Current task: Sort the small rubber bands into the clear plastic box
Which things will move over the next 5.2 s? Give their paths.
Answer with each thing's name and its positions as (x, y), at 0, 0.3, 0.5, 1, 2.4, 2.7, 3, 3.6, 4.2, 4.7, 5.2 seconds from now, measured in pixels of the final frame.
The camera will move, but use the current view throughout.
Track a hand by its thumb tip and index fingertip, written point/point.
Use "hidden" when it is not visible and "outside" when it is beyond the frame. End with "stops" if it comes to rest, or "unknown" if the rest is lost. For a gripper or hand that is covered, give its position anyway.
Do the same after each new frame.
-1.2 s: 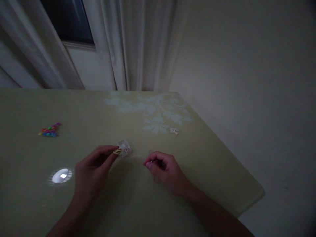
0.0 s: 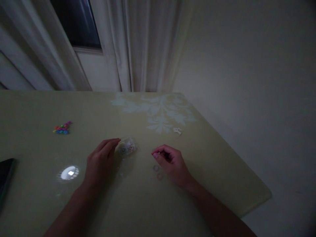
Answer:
pink rubber band: (159, 148) (159, 148) (159, 148) (159, 148) (159, 148) (159, 148) (159, 148) (156, 154) (149, 156) (157, 165) (144, 168)
pink rubber band: (160, 176) (160, 176) (160, 176) (160, 176) (160, 176) (160, 176) (160, 176) (160, 176) (160, 175) (154, 167) (137, 152)
purple rubber band: (156, 155) (163, 158) (163, 165) hidden (155, 154) (148, 164) (145, 164) (145, 165) (144, 164) (146, 168) hidden
purple rubber band: (156, 168) hidden hidden hidden (143, 162) (146, 165) (146, 164) (145, 164) (144, 163) (147, 168) hidden
left hand: (115, 145)/(121, 142) (133, 160)/(140, 155) (149, 175)/(157, 173) (144, 170)/(147, 176) (141, 162)/(147, 158) (144, 165)/(148, 162) (145, 163)/(146, 163) (143, 163)/(148, 161) (142, 163)/(146, 163) (144, 166)/(149, 166) (135, 152)/(136, 150)
right hand: (154, 154)/(153, 156) (161, 158)/(161, 158) (164, 167)/(163, 166) (158, 164)/(158, 164) (153, 154)/(153, 155) (150, 159)/(152, 160) (160, 155)/(159, 153) (153, 156)/(153, 159) (156, 174)/(156, 172) (155, 171)/(154, 170) (147, 155)/(149, 155)

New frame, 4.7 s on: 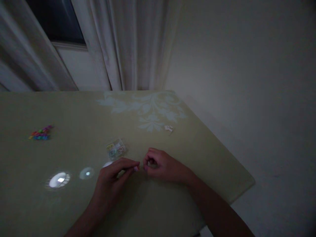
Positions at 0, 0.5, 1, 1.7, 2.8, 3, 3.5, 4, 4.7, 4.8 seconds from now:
clear plastic box: (117, 149) (117, 149) (117, 149) (135, 160) (140, 164) (140, 162) (142, 159) (143, 152) (176, 132) (176, 132)
clear lid with white sticker: (168, 128) (168, 128) (168, 128) (166, 130) (141, 157) (140, 157) (142, 156) (143, 149) (176, 129) (176, 129)
pink rubber band: (138, 168) (127, 165) hidden hidden hidden hidden hidden hidden hidden hidden
pink rubber band: (145, 167) (126, 154) hidden hidden hidden hidden hidden hidden hidden hidden
left hand: (134, 167)/(139, 166) (124, 153)/(126, 151) (111, 137)/(119, 135) (131, 163)/(130, 143) (136, 166)/(140, 148) (135, 165)/(139, 151) (134, 161)/(140, 151) (132, 158)/(142, 149) (139, 170)/(147, 162) (139, 170)/(147, 164)
right hand: (146, 171)/(145, 170) (137, 155)/(140, 155) (147, 139)/(147, 140) (161, 132)/(163, 128) (139, 167)/(138, 156) (139, 166)/(138, 155) (139, 164)/(139, 152) (144, 153)/(144, 146) (123, 179)/(115, 161) (124, 177)/(117, 160)

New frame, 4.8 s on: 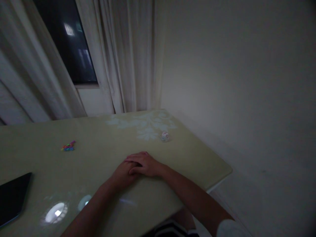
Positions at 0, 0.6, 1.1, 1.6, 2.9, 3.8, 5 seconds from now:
left hand: (140, 171)/(146, 166) (139, 171)/(146, 165) (140, 170)/(147, 165) (140, 171)/(147, 165) (140, 171)/(147, 164) (140, 171)/(147, 165) (143, 168)/(145, 159)
right hand: (128, 174)/(122, 161) (128, 174)/(123, 161) (128, 174)/(123, 161) (128, 175)/(123, 161) (128, 175)/(123, 161) (128, 175)/(123, 161) (158, 139)/(164, 132)

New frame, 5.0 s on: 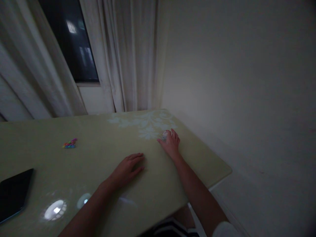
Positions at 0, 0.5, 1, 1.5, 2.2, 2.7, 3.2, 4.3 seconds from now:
clear plastic box: (165, 137) (139, 156) (133, 159) (136, 159) (125, 152) (134, 159) (136, 153) (124, 161)
clear lid with white sticker: (165, 134) (139, 154) (133, 156) (136, 157) (125, 150) (134, 157) (136, 152) (124, 160)
left hand: (143, 167)/(146, 158) (133, 152)/(136, 146) (112, 143)/(115, 144) (134, 160)/(134, 151) (129, 154)/(126, 145) (132, 163)/(134, 149) (120, 148)/(120, 146) (117, 152)/(120, 149)
right hand: (158, 139)/(165, 132) (138, 164)/(140, 152) (153, 146)/(149, 141) (136, 169)/(136, 153) (141, 156)/(138, 147) (136, 170)/(136, 152) (149, 152)/(142, 145) (144, 155)/(142, 151)

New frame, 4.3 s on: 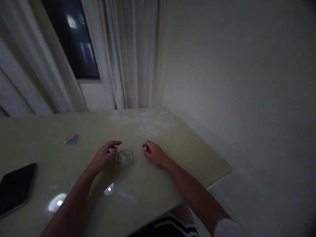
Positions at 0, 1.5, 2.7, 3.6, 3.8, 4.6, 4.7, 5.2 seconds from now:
clear plastic box: (125, 158) (122, 163) (135, 160) stops
clear lid with white sticker: (125, 157) (123, 161) (136, 158) stops
left hand: (118, 149)/(120, 146) (124, 160)/(124, 151) (131, 168)/(132, 154) stops
right hand: (145, 152)/(143, 148) (137, 160)/(138, 151) (137, 170)/(135, 153) stops

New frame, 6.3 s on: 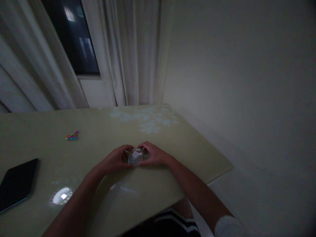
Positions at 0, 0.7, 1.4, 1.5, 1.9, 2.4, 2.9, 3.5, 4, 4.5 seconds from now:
clear lid with white sticker: (137, 154) (137, 154) (137, 154) (137, 154) (137, 154) (137, 154) (137, 154) (137, 153) (136, 150) (119, 141)
left hand: (133, 165)/(134, 151) (132, 165)/(134, 151) (132, 164)/(133, 151) (133, 164)/(133, 151) (133, 165)/(134, 151) (133, 164)/(134, 151) (132, 164)/(134, 151) (133, 165)/(134, 150) (133, 159)/(131, 144) (123, 147)/(115, 139)

